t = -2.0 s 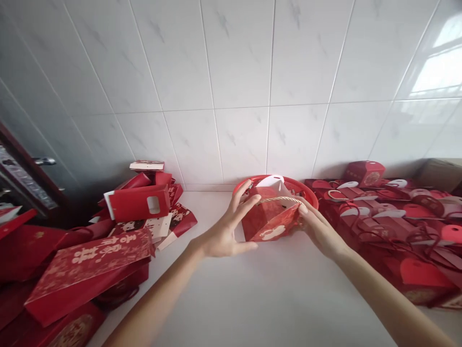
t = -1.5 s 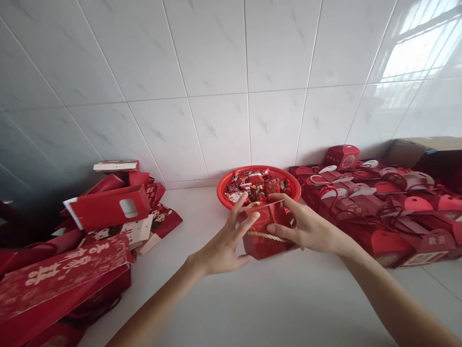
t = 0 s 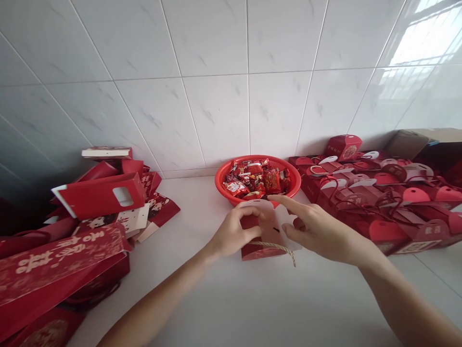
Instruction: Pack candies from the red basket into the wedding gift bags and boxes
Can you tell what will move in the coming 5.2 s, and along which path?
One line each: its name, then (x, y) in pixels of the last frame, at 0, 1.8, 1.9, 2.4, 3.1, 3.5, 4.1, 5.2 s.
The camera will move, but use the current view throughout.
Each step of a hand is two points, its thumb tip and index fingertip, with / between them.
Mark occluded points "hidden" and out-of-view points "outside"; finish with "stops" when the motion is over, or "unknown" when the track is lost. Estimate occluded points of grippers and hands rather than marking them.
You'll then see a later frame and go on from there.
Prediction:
small red gift box with rope handle: (264, 232) (271, 252) (271, 253) (270, 248) (268, 244) stops
left hand: (265, 229)/(265, 225) (277, 269)/(267, 213) (277, 268)/(267, 211) (261, 223)/(259, 238) (255, 260)/(259, 211) (253, 181)/(262, 178) (261, 187)/(259, 185) (262, 174)/(260, 175)
right hand: (285, 227)/(265, 204) (287, 277)/(262, 212) (290, 282)/(262, 214) (274, 247)/(260, 216) (292, 250)/(268, 213) (274, 166)/(273, 168) (269, 172)/(269, 172) (262, 168)/(266, 172)

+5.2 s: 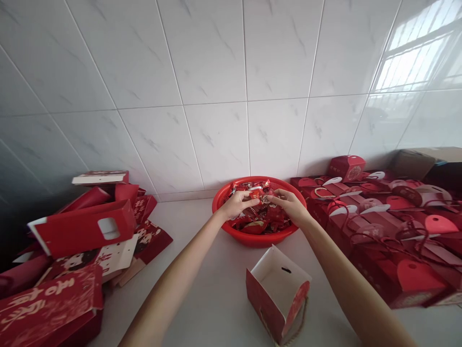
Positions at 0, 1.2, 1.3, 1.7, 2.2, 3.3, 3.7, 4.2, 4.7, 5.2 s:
handful of red wrapped candies: (268, 200) (287, 197) (287, 195) (286, 195) (290, 196) (276, 196) (276, 195) (284, 195) stops
left hand: (265, 201)/(262, 201) (260, 209)/(260, 205) (264, 203)/(257, 200) (283, 181)/(269, 192) (255, 210)/(250, 208) (260, 193)/(260, 190) (238, 217)/(241, 211) (236, 209)/(241, 209) (251, 206)/(251, 200) (258, 209)/(265, 207)
right hand: (265, 195)/(269, 198) (283, 192)/(284, 188) (284, 191)/(285, 188) (280, 181)/(281, 186) (279, 184)/(283, 187) (272, 199)/(274, 192) (272, 194)/(273, 189) (280, 185)/(278, 185) stops

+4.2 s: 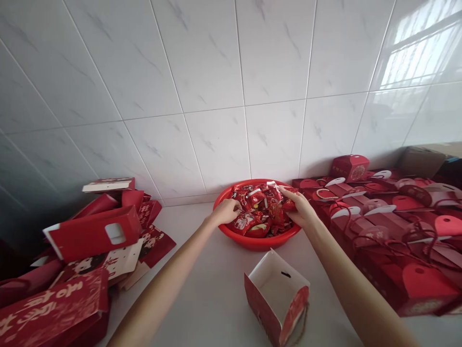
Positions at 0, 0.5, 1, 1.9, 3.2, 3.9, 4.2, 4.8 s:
small red gift box with rope handle: (276, 297) (276, 297) (276, 297) (276, 297) (276, 297) (256, 283) (258, 283) (259, 288)
handful of red wrapped candies: (282, 198) (282, 197) (282, 198) (278, 239) (250, 289) (250, 289) (250, 289) hidden
left hand: (237, 213)/(243, 213) (251, 209)/(251, 203) (259, 212)/(266, 210) unknown
right hand: (278, 188)/(277, 188) (278, 188)/(278, 188) (278, 189)/(277, 187) (272, 243)/(268, 236) (231, 240)/(237, 254) (258, 261)/(258, 259) (268, 279)/(272, 269) (253, 281)/(271, 277)

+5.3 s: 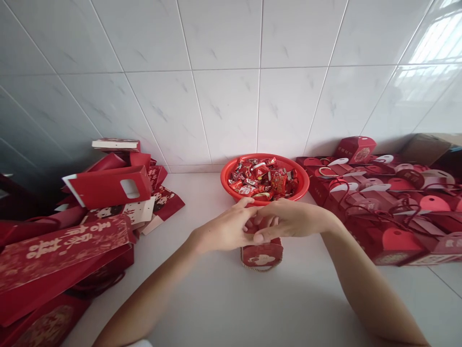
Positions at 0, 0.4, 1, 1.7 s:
small red gift box with rope handle: (261, 245) (261, 247) (262, 247) (324, 278)
left hand: (264, 240)/(268, 225) (265, 240)/(257, 226) (262, 235)/(265, 234) (275, 224)/(276, 203)
right hand: (253, 239)/(257, 238) (264, 228)/(277, 229) (272, 290)/(266, 283) (327, 203)/(341, 209)

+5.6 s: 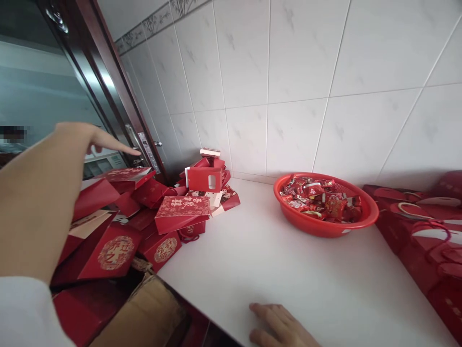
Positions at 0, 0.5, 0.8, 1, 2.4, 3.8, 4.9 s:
red paper gift bag with gold characters: (183, 212) (183, 212) (186, 214) hidden (298, 242) stops
handful of red wrapped candies: hidden hidden hidden hidden hidden (320, 185) (340, 192)

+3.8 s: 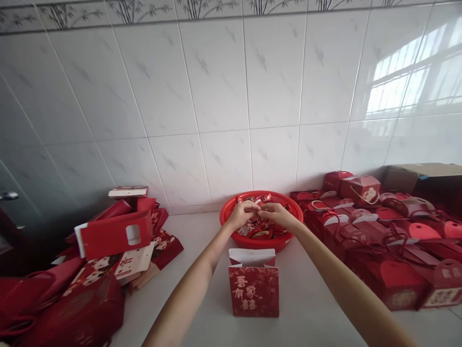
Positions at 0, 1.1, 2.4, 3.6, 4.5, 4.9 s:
handful of red wrapped candies: (262, 208) (279, 210) stops
left hand: (258, 214)/(261, 215) (264, 225)/(266, 224) (268, 208)/(270, 204) (260, 205)/(259, 199) (259, 201)/(259, 196) (257, 199)/(256, 195)
right hand: (258, 213)/(261, 213) (274, 203)/(277, 204) (271, 204)/(274, 205) (277, 202)/(280, 203) stops

